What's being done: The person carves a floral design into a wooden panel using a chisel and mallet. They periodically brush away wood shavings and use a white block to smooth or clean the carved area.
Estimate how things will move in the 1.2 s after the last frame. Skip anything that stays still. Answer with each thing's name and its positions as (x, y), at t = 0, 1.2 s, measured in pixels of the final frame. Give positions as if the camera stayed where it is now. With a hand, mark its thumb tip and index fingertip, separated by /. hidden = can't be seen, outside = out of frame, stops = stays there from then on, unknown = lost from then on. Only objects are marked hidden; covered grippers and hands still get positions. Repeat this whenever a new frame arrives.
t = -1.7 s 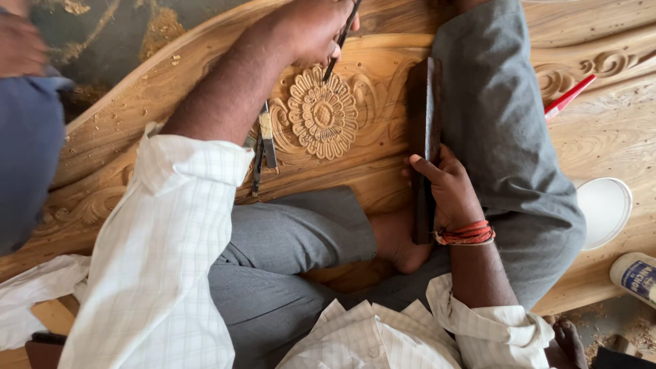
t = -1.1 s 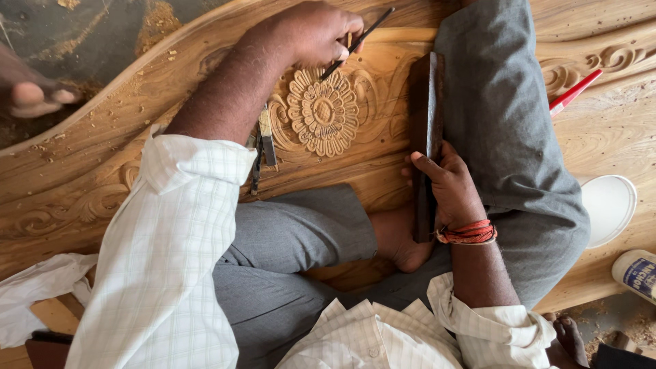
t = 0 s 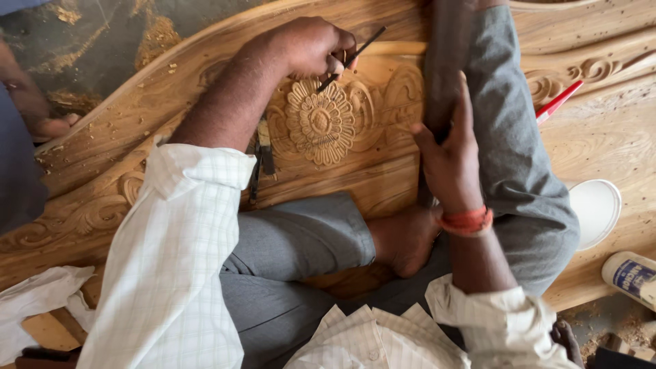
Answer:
thin dark steel chisel: (351, 59) (331, 49)
dark wooden bar mallet: (444, 87) (435, 46)
left hand: (340, 74)/(351, 67) (324, 61)/(325, 48)
right hand: (414, 127)/(453, 81) (424, 97)/(454, 30)

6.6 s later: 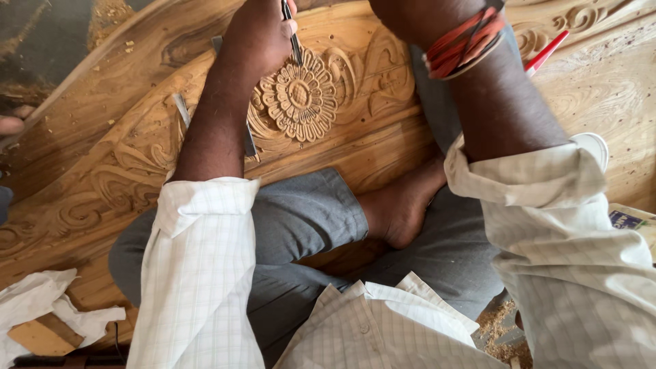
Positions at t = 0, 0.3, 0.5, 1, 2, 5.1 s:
thin dark steel chisel: (291, 31) (290, 43) (263, 61) (259, 76) hidden (297, 41)
dark wooden bar mallet: hidden hidden (393, 28) (396, 46) (255, 58) hidden
left hand: (293, 24)/(287, 12) (284, 29)/(276, 23) (264, 53)/(263, 52) (271, 67)/(268, 63) (281, 70)/(275, 75) (300, 37)/(298, 27)

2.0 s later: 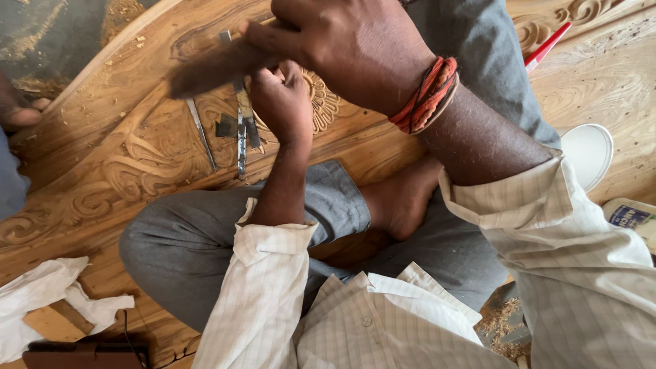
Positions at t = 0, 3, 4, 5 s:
thin dark steel chisel: hidden (303, 32) (325, 165) (323, 140)
dark wooden bar mallet: (261, 51) hidden (411, 179) (415, 174)
left hand: (286, 61)/(280, 66) (306, 27)/(305, 17) (312, 174)/(345, 156) (322, 146)/(309, 149)
right hand: (293, 47)/(260, 28) (389, 23)/(404, 14) (392, 170)/(431, 140) (395, 166)/(415, 145)

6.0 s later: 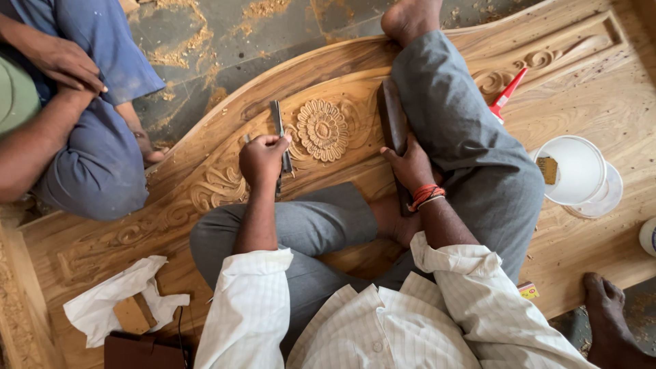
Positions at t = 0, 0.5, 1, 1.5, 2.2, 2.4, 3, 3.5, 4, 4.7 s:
thin dark steel chisel: (281, 133) (294, 100) (309, 97) (314, 99) (262, 126) (260, 131) (257, 128) hidden hidden hidden
dark wooden bar mallet: (398, 147) (384, 118) (384, 118) (384, 118) (395, 136) (397, 139) (398, 132) (395, 124) (391, 140) (391, 140)
red-handled paintbrush: (499, 103) (499, 103) (499, 103) (499, 103) (499, 103) (499, 103) (499, 103) (499, 103) (520, 77) (290, 60)
left hand: (289, 136)/(279, 140) (296, 116)/(288, 121) (304, 116)/(300, 117) (312, 116)/(304, 118) (267, 130)/(261, 135) (268, 139)/(259, 140) (265, 142)/(260, 140) (266, 130)/(260, 129) (266, 121)/(268, 124) (247, 101)/(246, 97)
right hand: (384, 150)/(403, 143) (348, 138)/(322, 119) (335, 138)/(309, 107) (336, 133)/(312, 109) (385, 148)/(407, 115) (386, 152)/(410, 110) (385, 143)/(413, 103) (382, 134)/(403, 115) (507, 51)/(511, 58) (300, 74)/(295, 58)

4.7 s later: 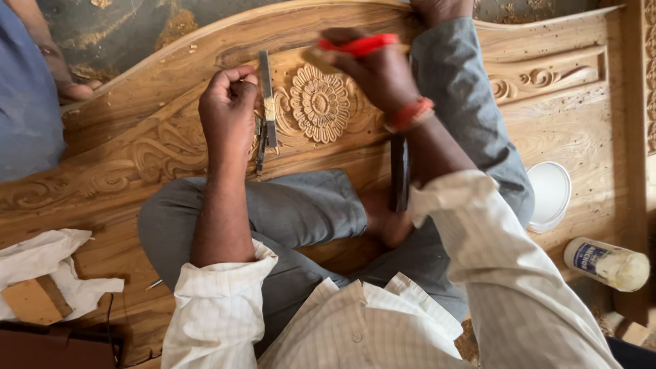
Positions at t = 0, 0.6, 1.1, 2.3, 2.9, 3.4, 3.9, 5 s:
dark wooden bar mallet: (400, 154) (400, 154) (400, 154) (400, 154) (400, 154) (400, 154) (400, 154) (417, 112)
red-handled paintbrush: (346, 49) (358, 59) (321, 77) (375, 126) (470, 98) (516, 85) stops
slim silver flared chisel: (253, 129) (253, 129) (253, 129) (253, 129) (253, 129) (253, 129) (292, 91) (298, 56)
left hand: (253, 77)/(252, 70) (248, 75)/(249, 66) (249, 74)/(250, 67) (255, 86)/(254, 80) (242, 114)/(241, 110) (238, 130)/(232, 132) (272, 104)/(268, 104) (303, 67)/(302, 64)
right hand: (335, 60)/(330, 37) (345, 55)/(356, 70) (313, 76)/(313, 73) (376, 136)/(365, 130) unknown

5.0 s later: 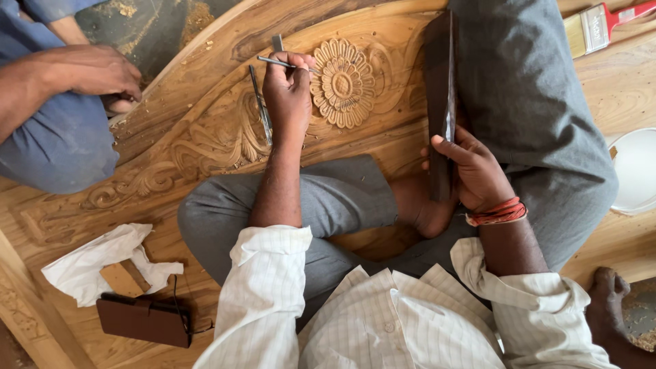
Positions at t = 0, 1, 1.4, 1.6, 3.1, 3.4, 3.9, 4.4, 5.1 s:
dark wooden bar mallet: (442, 105) (394, 74) (326, 62) (337, 61) (355, 74) (351, 69) (311, 66) (276, 48) (319, 53)
slim silver flared chisel: (287, 65) (311, 64) hidden hidden hidden (293, 52) (295, 80) (303, 68) (287, 52)
left hand: (304, 65)/(302, 63) (315, 67)/(318, 67) (320, 75)/(318, 48) (320, 75)/(316, 44) (317, 61)/(320, 52) (309, 58)/(311, 64) (307, 60)/(302, 59) (299, 63)/(291, 56) (295, 53)/(275, 43)
right hand: (437, 137)/(430, 125) (401, 145)/(431, 96) (372, 140)/(375, 98) (372, 141)/(381, 97) (384, 139)/(397, 94) (387, 137)/(399, 91) (371, 129)/(376, 75) (307, 55)/(283, 33) (363, 91)/(350, 39)

